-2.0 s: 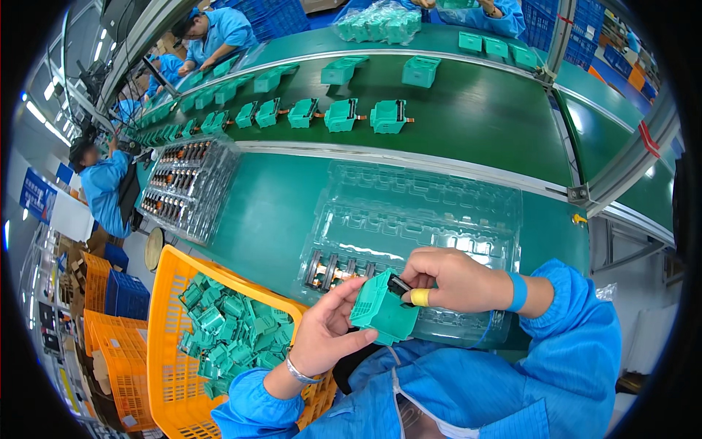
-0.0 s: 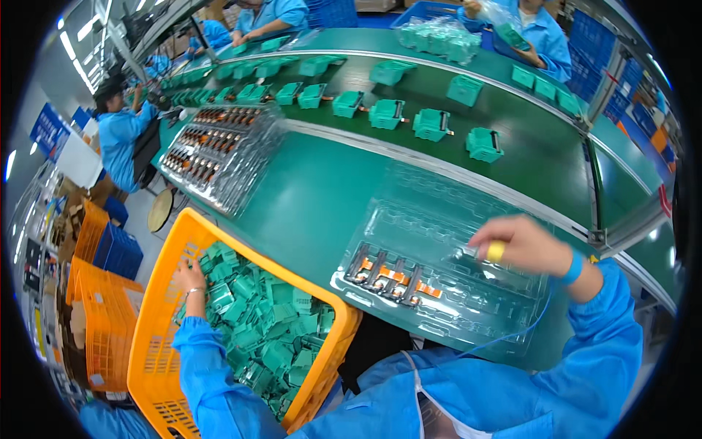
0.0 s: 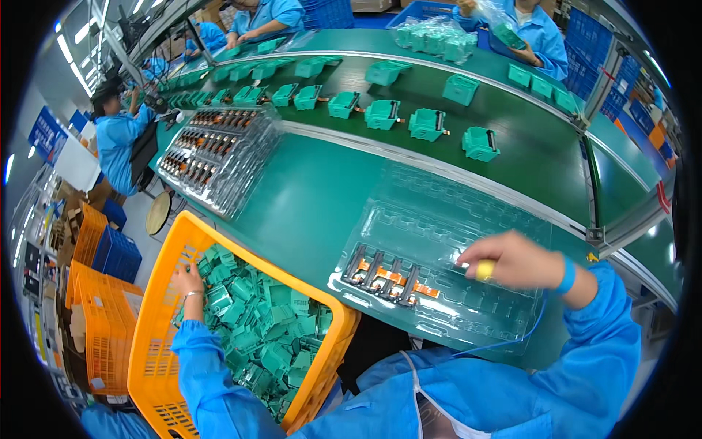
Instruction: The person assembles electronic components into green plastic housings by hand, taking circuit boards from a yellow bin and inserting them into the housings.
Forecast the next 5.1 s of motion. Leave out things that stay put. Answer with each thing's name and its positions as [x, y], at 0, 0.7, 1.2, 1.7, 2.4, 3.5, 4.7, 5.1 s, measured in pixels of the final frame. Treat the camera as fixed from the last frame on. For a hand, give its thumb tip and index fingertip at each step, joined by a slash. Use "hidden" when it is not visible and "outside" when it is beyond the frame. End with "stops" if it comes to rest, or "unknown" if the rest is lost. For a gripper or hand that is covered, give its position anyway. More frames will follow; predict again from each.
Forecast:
green plastic housing: hidden hidden [184, 289] [371, 273] [413, 291] [441, 305] [504, 159] [506, 158]
black component with orange ribbon: [410, 285] [410, 285] [439, 280] [481, 258] [452, 274] [476, 290] [519, 157] [519, 155]
left hand: [192, 263]/[184, 264] [201, 284]/[194, 278] [176, 296]/[164, 290] [357, 301]/[357, 273] [418, 329]/[408, 299] [435, 343]/[424, 315] [236, 348]/[224, 338] [225, 285]/[218, 273]
right hand: [472, 274]/[460, 262] [406, 307]/[413, 294] [440, 290]/[442, 275] [479, 264]/[477, 251] [452, 290]/[456, 277] [463, 300]/[468, 283] [513, 160]/[516, 159] [431, 300]/[417, 285]

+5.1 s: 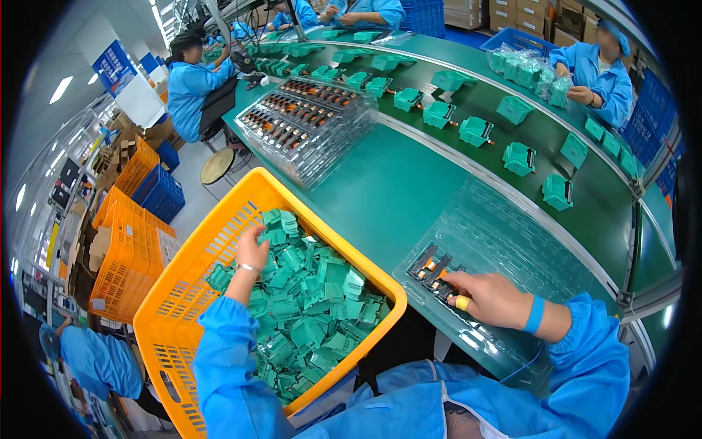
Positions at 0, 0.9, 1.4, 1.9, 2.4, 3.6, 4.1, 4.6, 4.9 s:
green plastic housing: hidden [255, 213] [324, 250] [386, 269] [441, 249] [487, 284] [497, 296] [501, 307] [525, 319]
black component with orange ribbon: [449, 284] [449, 284] [449, 284] [455, 288] [538, 285] [534, 282] [525, 294] [528, 305] [554, 302]
left hand: [265, 241]/[262, 228] [259, 226]/[249, 211] [317, 253]/[321, 233] [389, 269]/[390, 243] [445, 255]/[444, 241] [493, 317]/[483, 290] [496, 327]/[489, 303] [498, 342]/[491, 320] [503, 347]/[509, 323]
right hand: [457, 302]/[448, 284] [437, 316]/[440, 295] [438, 312]/[446, 287] [455, 299]/[455, 286] [538, 287]/[521, 276] [528, 298]/[539, 289] [522, 299]/[528, 291] [522, 314]/[533, 307] [553, 316]/[562, 310]

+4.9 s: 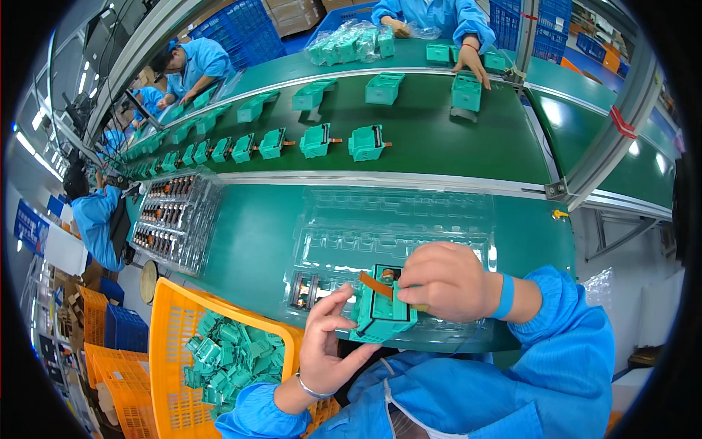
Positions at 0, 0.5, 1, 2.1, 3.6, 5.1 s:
green plastic housing: [382, 307] [416, 209] [426, 146] [404, 146] stops
green plastic housing: hidden hidden hidden hidden [349, 289] [390, 306]
black component with orange ribbon: [389, 283] [431, 194] [441, 139] [418, 140] stops
black component with orange ribbon: [313, 292] [313, 292] [313, 292] [338, 282] [395, 274] [411, 292]
left hand: [378, 342]/[354, 323] [335, 329]/[314, 320] [211, 380]/[202, 379] [220, 364]/[214, 341] [359, 322]/[333, 306] [396, 344]/[370, 330]
right hand: [410, 292]/[405, 286] [438, 195]/[442, 188] [435, 140]/[441, 140] [321, 305]/[341, 296] [405, 293]/[409, 276] [418, 304]/[422, 289]

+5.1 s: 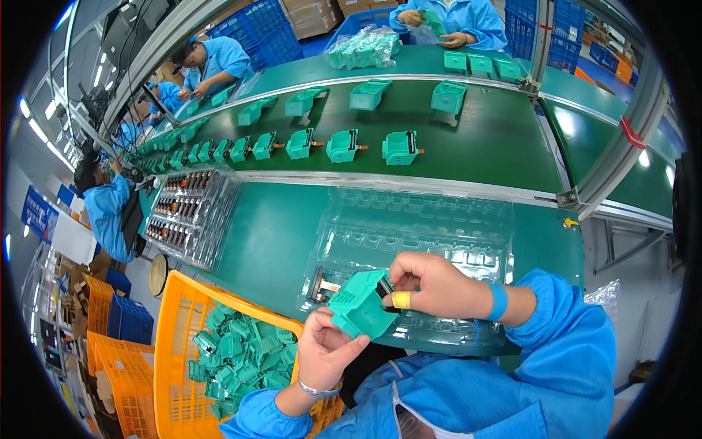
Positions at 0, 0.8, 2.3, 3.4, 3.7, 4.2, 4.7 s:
green plastic housing: [363, 304] [442, 150] [432, 152] stops
green plastic housing: hidden hidden hidden [345, 299] [370, 294] [383, 300] [395, 304]
black component with orange ribbon: [386, 292] [456, 143] [445, 146] stops
black component with orange ribbon: [318, 284] [318, 284] [339, 273] [405, 269] [395, 271] [397, 278] [410, 286]
left hand: [366, 342]/[340, 325] [321, 323]/[296, 304] [239, 344]/[239, 330] [343, 316]/[329, 289] [380, 315]/[343, 285] [393, 319]/[357, 288] [401, 324]/[369, 295]
right hand: [389, 304]/[395, 289] [460, 149]/[463, 145] [340, 289]/[338, 275] [414, 279]/[405, 265] [413, 286]/[409, 273] [413, 284]/[414, 276] [420, 295]/[419, 286]

